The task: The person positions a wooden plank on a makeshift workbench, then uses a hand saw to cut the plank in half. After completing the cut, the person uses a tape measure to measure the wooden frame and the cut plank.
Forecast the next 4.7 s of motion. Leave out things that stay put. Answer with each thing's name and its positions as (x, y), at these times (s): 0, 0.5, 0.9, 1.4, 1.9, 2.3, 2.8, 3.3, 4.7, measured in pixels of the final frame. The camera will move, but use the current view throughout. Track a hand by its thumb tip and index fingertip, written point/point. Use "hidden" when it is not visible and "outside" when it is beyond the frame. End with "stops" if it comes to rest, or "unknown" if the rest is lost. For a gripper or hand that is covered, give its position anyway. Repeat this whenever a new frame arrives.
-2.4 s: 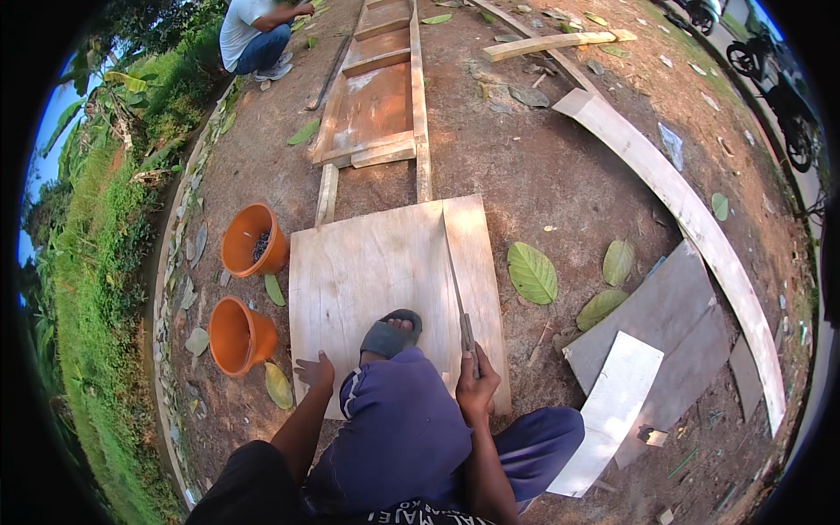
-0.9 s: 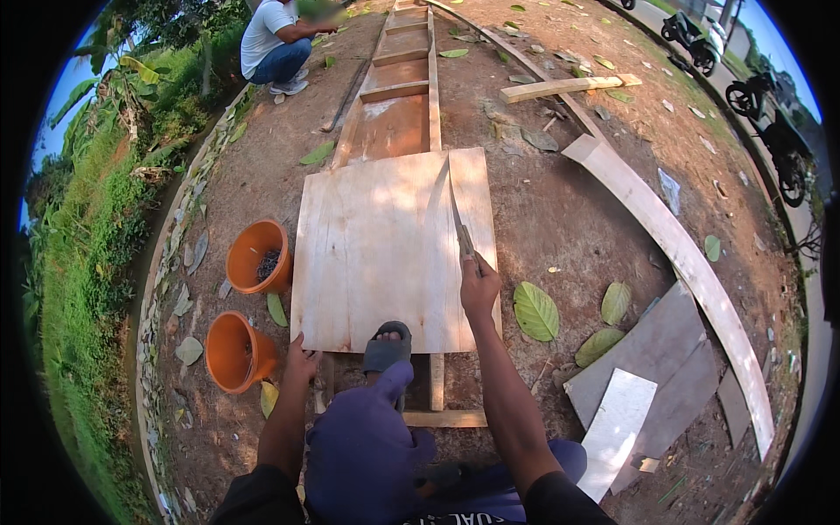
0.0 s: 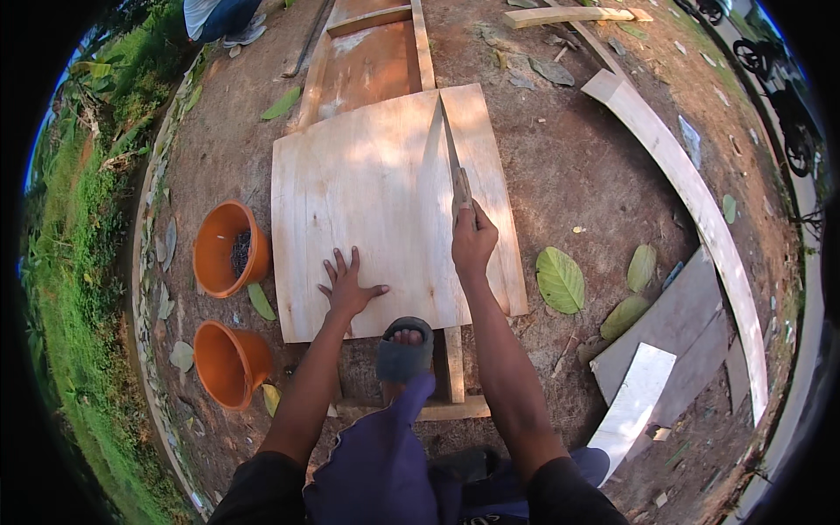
hand saw with wooden handle: (457, 168) (452, 156) (447, 173) (461, 182) (466, 173) (464, 179) (465, 163) (460, 143) (459, 159)
wide light plywood sheet: (390, 213) (389, 204) (382, 199) (389, 198) (396, 196) stops
right hand: (464, 207)/(462, 199) (454, 195)/(462, 188) (434, 224)/(455, 208) (457, 230)/(471, 217) (461, 227)/(479, 212) (467, 225)/(481, 215) (472, 204)/(480, 195) (465, 182)/(472, 180) (462, 199)/(473, 193)

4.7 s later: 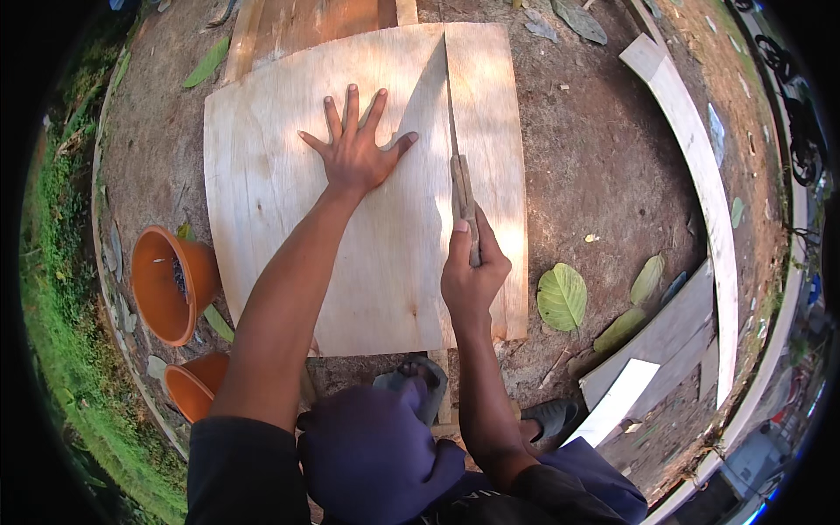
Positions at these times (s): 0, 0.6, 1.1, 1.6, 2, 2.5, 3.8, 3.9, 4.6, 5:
hand saw with wooden handle: (457, 152) (462, 133) (464, 156) (466, 187) (467, 181) (484, 214) (465, 213) (460, 191) (462, 229) (464, 209)
left hand: (410, 138)/(383, 93) (410, 139)/(382, 94) (409, 140)/(381, 95) (405, 141)/(379, 96) (403, 135)/(377, 92) (393, 133)/(376, 97) (408, 145)/(378, 100) (409, 144)/(379, 98) (406, 139)/(377, 94) (404, 137)/(378, 92)
right hand: (460, 221)/(474, 203) (466, 191)/(476, 177) (469, 219)/(478, 200) (467, 253)/(479, 232) (476, 255)/(486, 232) (493, 329)/(511, 294) (467, 295)/(481, 270) (464, 270)/(477, 247) (464, 297)/(478, 274) (470, 277)/(482, 252)

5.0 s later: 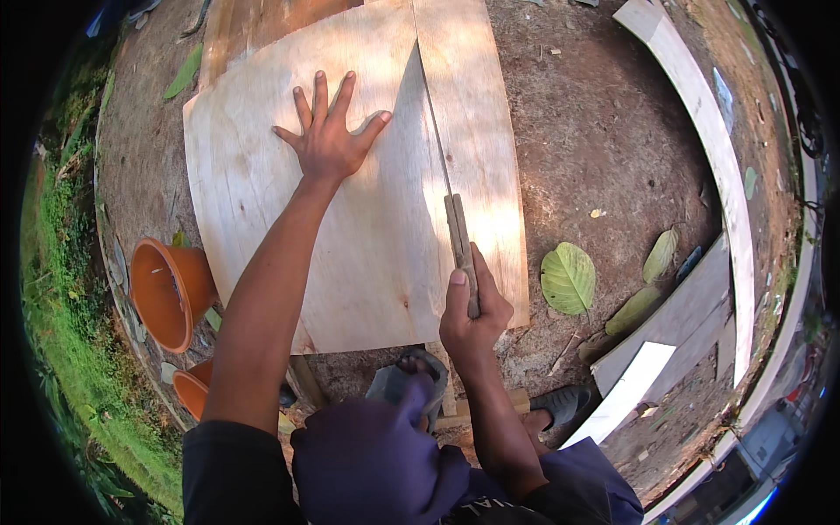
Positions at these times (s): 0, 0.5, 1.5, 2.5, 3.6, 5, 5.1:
hand saw with wooden handle: (449, 190) (461, 246) (453, 223) (456, 216) (434, 108) (441, 209) (448, 216)
wide light plywood sheet: (354, 164) (351, 164) (355, 165) (340, 129) hidden hidden hidden
left hand: (385, 118)/(353, 75) (385, 120)/(350, 77) (387, 118)/(349, 75) (381, 99)/(351, 63) unknown
right hand: (460, 266)/(473, 237) (471, 332)/(486, 298) (463, 316)/(478, 285) (472, 329)/(490, 293) (443, 188)/(462, 170) (451, 284)/(468, 252) (454, 301)/(471, 268)

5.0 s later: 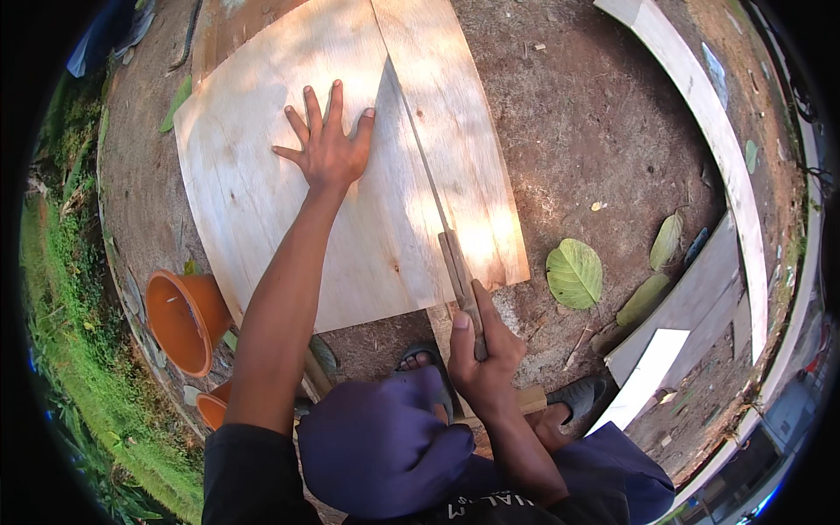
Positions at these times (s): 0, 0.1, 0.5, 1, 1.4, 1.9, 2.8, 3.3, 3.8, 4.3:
hand saw with wooden handle: (442, 220) (450, 227) (460, 246) (445, 193) (456, 211) (454, 206) (462, 270) (465, 267) (456, 269) (438, 176)
right hand: (457, 293)/(472, 261) (462, 309)/(476, 275) (469, 321)/(484, 287) (462, 297)/(479, 263) (472, 313)/(483, 279) (474, 311)/(484, 280) (478, 355)/(489, 321) (478, 347)/(490, 317) (477, 367)/(489, 335) (445, 259)/(462, 227)

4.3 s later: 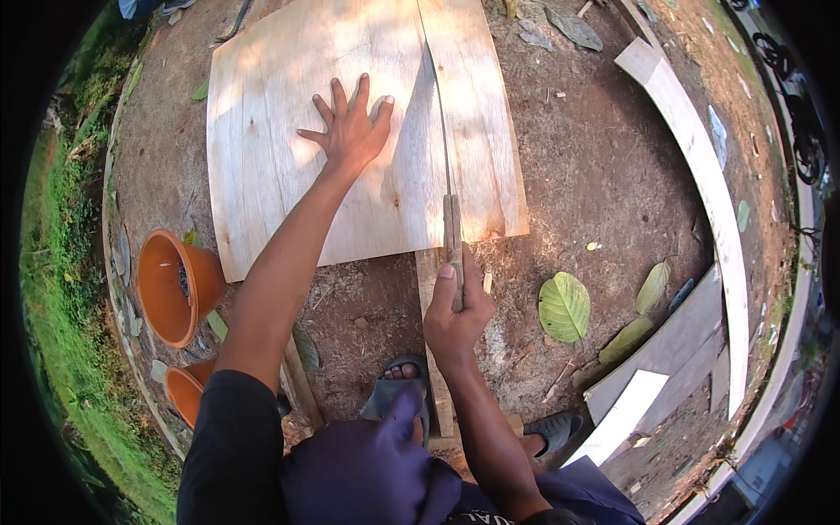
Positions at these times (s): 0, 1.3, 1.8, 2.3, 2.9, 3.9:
hand saw with wooden handle: (449, 190) (453, 152) (455, 175) (457, 232) (467, 241) (457, 177)
left hand: (386, 98)/(357, 71) (405, 124)/(371, 87) unknown
right hand: (445, 268)/(464, 241) (458, 235)/(474, 213) (465, 252)/(478, 232) (465, 304)/(475, 278) (475, 330)/(488, 302) (458, 268)/(469, 246)

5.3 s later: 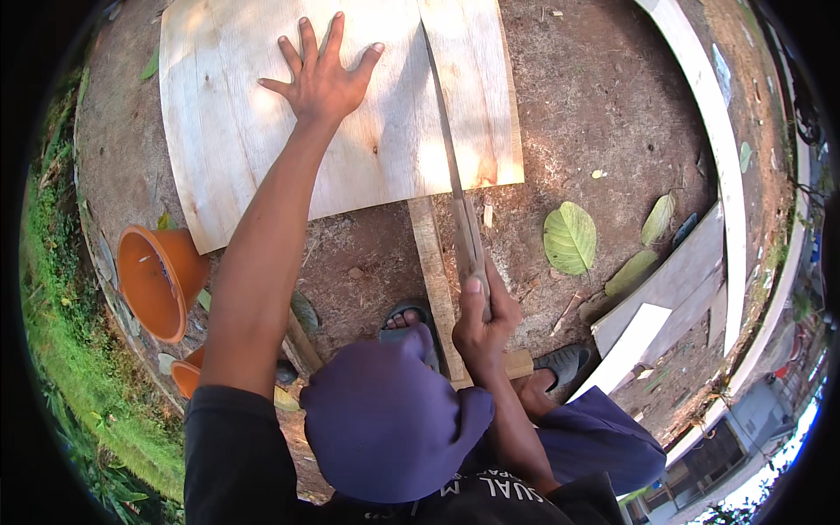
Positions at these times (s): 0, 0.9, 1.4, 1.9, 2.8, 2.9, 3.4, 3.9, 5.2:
hand saw with wooden handle: (457, 184) (461, 141) (454, 110) (433, 41) (449, 156) (448, 110) (436, 93) (445, 65) (447, 92)
wide light plywood sheet: hidden (318, 50) (319, 36) outside (314, 8) (317, 9) (318, 14) (325, 12) hidden
right hand: (472, 269)/(483, 238) (476, 225)/(485, 205) (470, 183)/(461, 205) (451, 108)/(455, 146) (477, 267)/(470, 296) (477, 205)/(469, 242) (458, 179)/(453, 217) (449, 157)/(445, 188) (466, 229)/(462, 261)

